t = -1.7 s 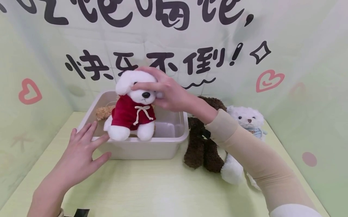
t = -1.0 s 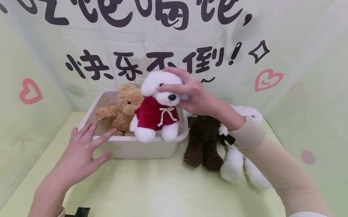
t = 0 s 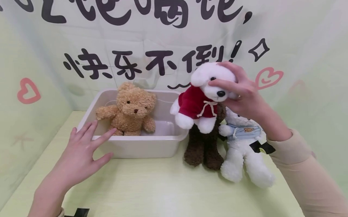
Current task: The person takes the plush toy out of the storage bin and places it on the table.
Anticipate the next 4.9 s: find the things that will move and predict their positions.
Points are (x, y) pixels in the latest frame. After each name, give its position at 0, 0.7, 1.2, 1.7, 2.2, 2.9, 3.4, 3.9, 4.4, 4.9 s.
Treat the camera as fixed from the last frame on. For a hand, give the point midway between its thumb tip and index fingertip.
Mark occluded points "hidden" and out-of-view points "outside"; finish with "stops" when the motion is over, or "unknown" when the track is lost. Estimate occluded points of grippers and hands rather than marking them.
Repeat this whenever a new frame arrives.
white plush dog in red hoodie: (204, 97) (230, 99) (266, 95) (292, 101) (303, 109) (292, 132) (285, 141) (283, 142) stops
right hand: (209, 92) (235, 95) (271, 93) (296, 100) (308, 106) (295, 131) (286, 141) (283, 142) (279, 146) (275, 142)

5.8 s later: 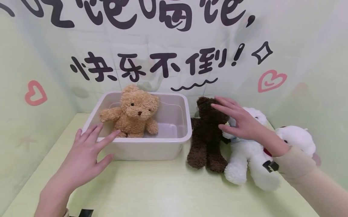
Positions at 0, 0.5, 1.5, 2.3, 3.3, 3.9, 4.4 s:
tan teddy bear: (134, 115) (134, 115) (134, 115) (132, 114) (147, 104) (164, 89) (184, 76)
right hand: (210, 115) (168, 101) (128, 106) (128, 112) (141, 102) (162, 82) (189, 67)

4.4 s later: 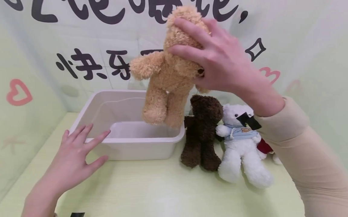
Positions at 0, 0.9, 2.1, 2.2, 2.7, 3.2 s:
tan teddy bear: (174, 71) (221, 117) (208, 165) (209, 166) (208, 173) (206, 176)
right hand: (180, 63) (229, 108) (204, 148) (205, 146) (204, 155) (201, 158)

